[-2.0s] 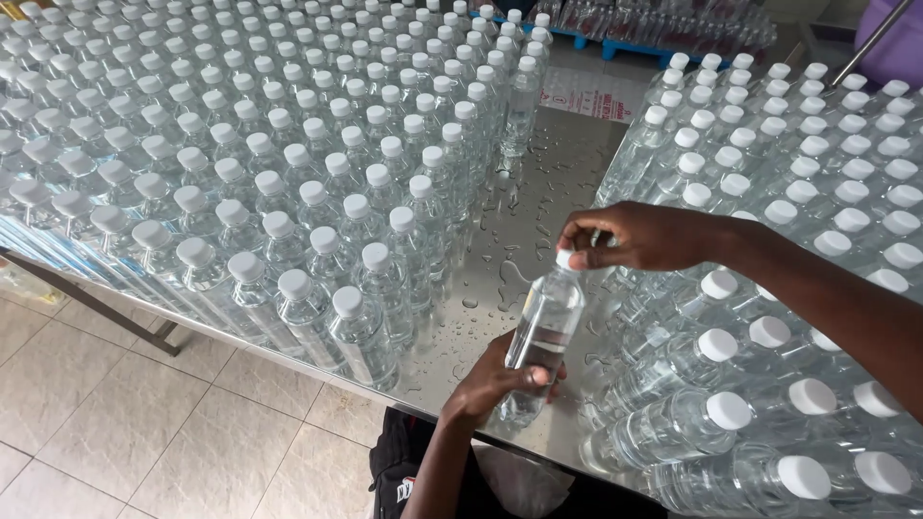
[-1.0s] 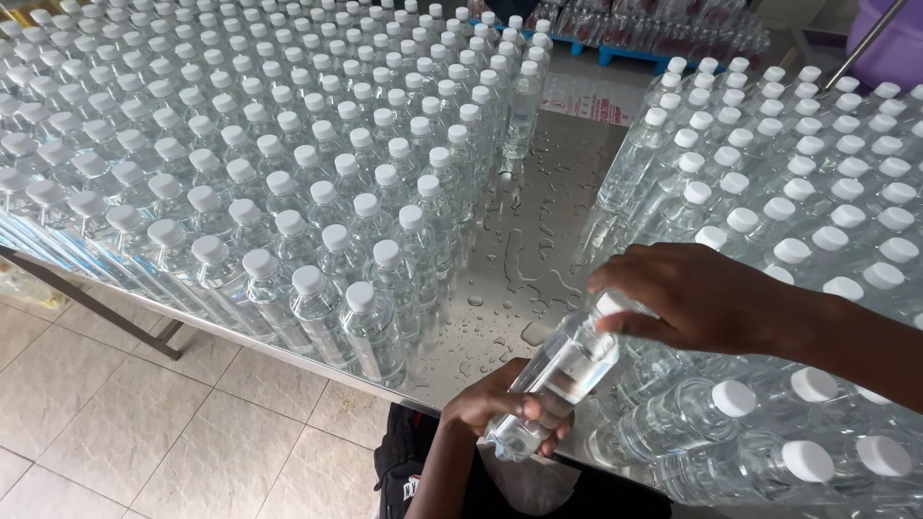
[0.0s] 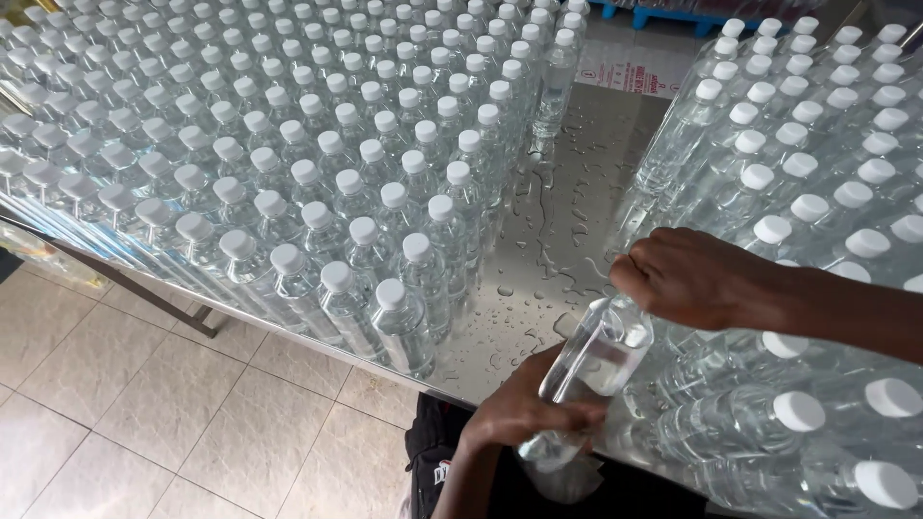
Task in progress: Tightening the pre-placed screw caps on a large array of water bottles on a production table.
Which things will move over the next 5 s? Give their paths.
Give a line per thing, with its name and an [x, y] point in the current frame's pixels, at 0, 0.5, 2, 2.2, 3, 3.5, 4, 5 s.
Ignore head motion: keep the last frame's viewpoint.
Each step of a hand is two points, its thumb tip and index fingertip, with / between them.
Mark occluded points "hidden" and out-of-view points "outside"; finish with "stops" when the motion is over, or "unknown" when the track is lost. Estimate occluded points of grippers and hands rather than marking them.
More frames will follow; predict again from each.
clear water bottle with white cap: [588, 375] [600, 309] [551, 105] stops
clear water bottle with white cap: hidden hidden hidden hidden [622, 330] [585, 334] [584, 336] [568, 353]
left hand: [602, 414]/[610, 362] [608, 353]/[560, 291] [587, 320]/[534, 262] [603, 334]/[550, 269] [606, 358]/[598, 270] [589, 307]/[601, 309] [596, 313]/[599, 305] [589, 381]/[594, 336]
right hand: [625, 270]/[669, 287] [599, 246]/[624, 256] [691, 70]/[702, 43] [685, 93]/[716, 76] [637, 264]/[616, 261] [610, 238]/[604, 220] [616, 242]/[611, 235] [596, 270]/[609, 282]

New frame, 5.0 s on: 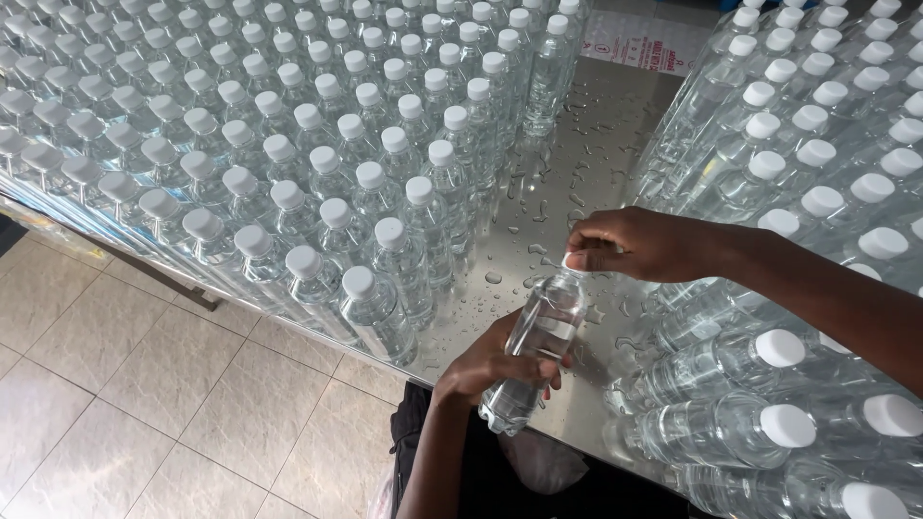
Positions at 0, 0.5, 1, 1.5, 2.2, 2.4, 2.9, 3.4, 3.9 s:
clear water bottle with white cap: [538, 346] [527, 351] [547, 369] [547, 390] [578, 471] [561, 443] [584, 345] [539, 308] [539, 141]
left hand: [555, 376]/[569, 329] [533, 371]/[559, 339] [568, 396]/[583, 345] [533, 394]/[616, 373] [533, 477]/[661, 503] [516, 462]/[638, 462] [597, 400]/[575, 321] [561, 321]/[510, 263] [555, 318]/[495, 256]
right hand: [571, 261]/[586, 273] [570, 265]/[570, 270] [571, 278]/[605, 290] [591, 284]/[639, 299] [608, 441]/[623, 413] [593, 370]/[619, 381] [616, 270]/[647, 303] [542, 274]/[556, 268] [546, 109]/[561, 98]

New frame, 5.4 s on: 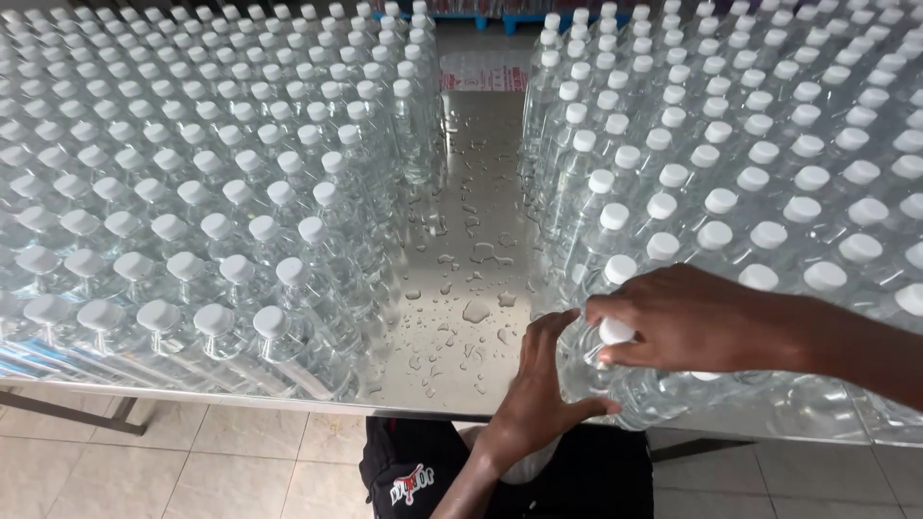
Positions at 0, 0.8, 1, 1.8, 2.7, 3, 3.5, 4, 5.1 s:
clear water bottle with white cap: [591, 363] [502, 331] [508, 331] [466, 339] [473, 382] [489, 379] [525, 437] [495, 386] [425, 183]
left hand: [618, 411]/[575, 314] [497, 305]/[500, 294] [501, 306]/[506, 294] [475, 345]/[483, 312] [445, 384]/[526, 360] [479, 391]/[515, 361] [469, 438]/[556, 427] [498, 396]/[521, 346] [480, 312]/[406, 272]
right hand: [603, 362]/[598, 331] [463, 222]/[477, 211] [476, 221]/[486, 217] [472, 262]/[462, 262] [488, 316]/[512, 294] [499, 305]/[536, 295] [521, 423]/[536, 379] [495, 278]/[542, 290] [405, 145]/[424, 143]

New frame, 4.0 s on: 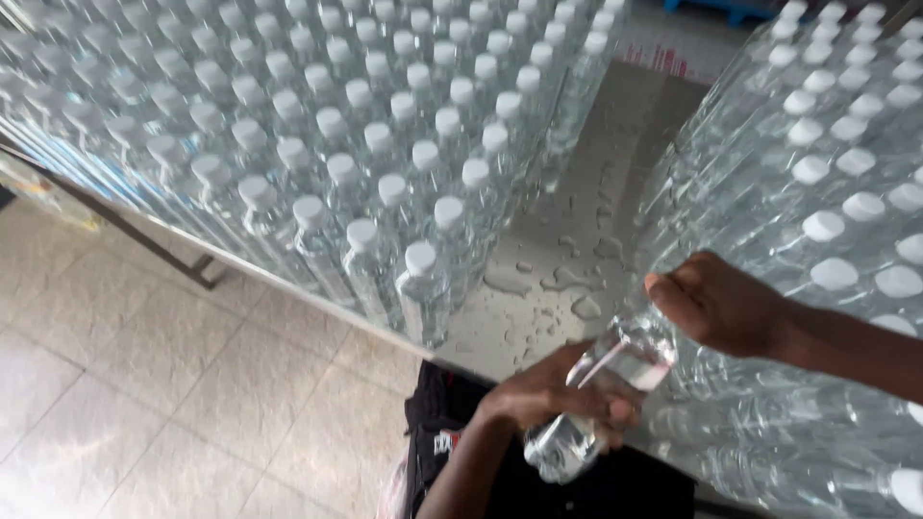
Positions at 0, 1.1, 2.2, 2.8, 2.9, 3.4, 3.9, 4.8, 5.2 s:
clear water bottle with white cap: [603, 392] [581, 147] [563, 118] stops
clear water bottle with white cap: hidden hidden [744, 364] [701, 381] [685, 390] [633, 354] [635, 352] [620, 340] [617, 366]
left hand: [627, 414]/[654, 366] [621, 313]/[556, 243] [673, 377]/[645, 296] [738, 445]/[697, 332] [729, 440]/[716, 361] [654, 335]/[663, 336] [656, 340]/[654, 320] [649, 388]/[633, 310] [644, 409]/[635, 333]
right hand: [649, 283]/[703, 315] [583, 99]/[602, 103] [786, 363]/[788, 321] [745, 362]/[714, 335] [715, 325]/[676, 311] [660, 215]/[662, 201] [667, 226]/[663, 215] [687, 283]/[642, 251] [666, 311]/[699, 306]

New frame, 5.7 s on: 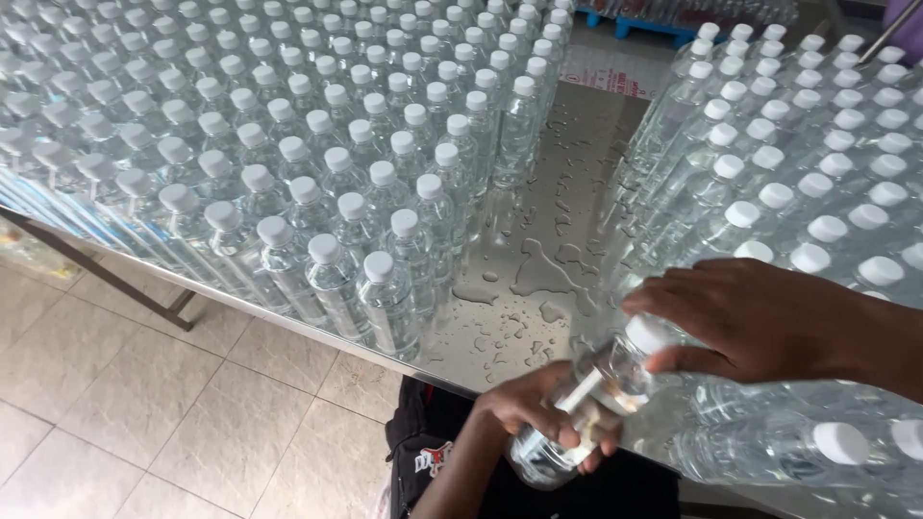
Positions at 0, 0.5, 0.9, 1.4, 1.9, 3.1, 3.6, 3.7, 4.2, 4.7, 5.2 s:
clear water bottle with white cap: [584, 407] [593, 453] [632, 478] [568, 389] [567, 314] [507, 164] stops
clear water bottle with white cap: hidden hidden hidden hidden hidden hidden [692, 303] [691, 303] [629, 346] [588, 340] [585, 334]
left hand: [567, 442]/[622, 405] [543, 470]/[658, 480] [553, 462]/[633, 446] [563, 414]/[597, 367] [570, 350]/[531, 280] [559, 327]/[511, 266] [614, 369]/[581, 296] [625, 371]/[593, 301] [668, 397]/[647, 334] [597, 312]/[624, 318] [598, 319]/[607, 320]
right hand: [654, 372]/[632, 313] [667, 467]/[652, 390] [643, 475]/[682, 443] [612, 299]/[650, 304] [559, 255]/[603, 287] [553, 156]/[560, 135] [716, 277]/[732, 268] [705, 268]/[724, 260] [645, 282]/[637, 260] [589, 234]/[600, 220] [599, 234]/[607, 236]

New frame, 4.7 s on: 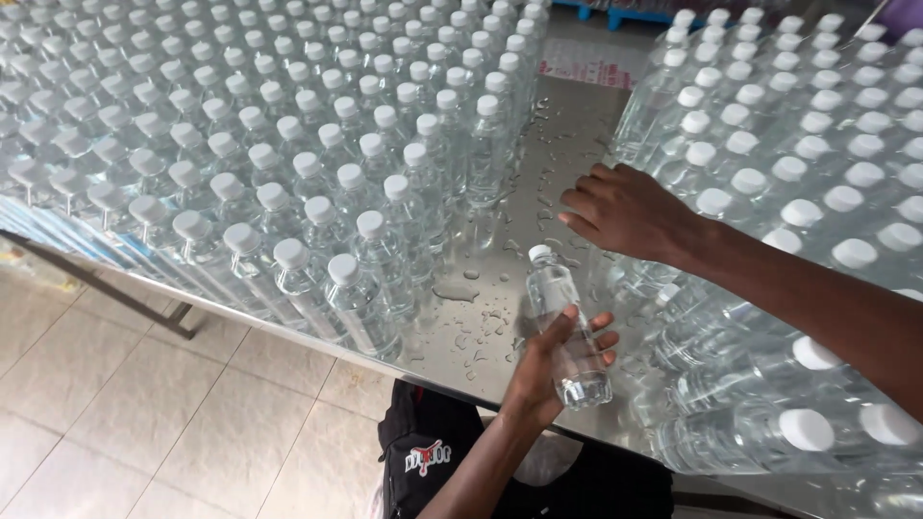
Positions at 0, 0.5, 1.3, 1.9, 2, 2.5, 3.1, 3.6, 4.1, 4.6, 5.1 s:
clear water bottle with white cap: [565, 327] [561, 322] [528, 331] [522, 325] [525, 328] [539, 360] [545, 373] [571, 399] [590, 346] [537, 285] [475, 185]
left hand: [572, 299]/[602, 305] [572, 307]/[585, 307] [553, 362]/[557, 325] [553, 351]/[544, 309] [550, 355]/[544, 318] [532, 385]/[585, 357] [513, 388]/[601, 389] [534, 426]/[624, 435] [589, 392]/[560, 332] [555, 315]/[504, 261] [536, 310]/[469, 256]
right hand: [564, 221]/[575, 207] [573, 221]/[583, 223] [563, 256]/[567, 262] [569, 257]/[561, 249] [561, 254]/[562, 257] [571, 291]/[571, 255] [588, 300]/[618, 296] [619, 308]/[649, 335] [619, 275]/[652, 294] [541, 248]/[546, 244] [460, 146]/[487, 139]

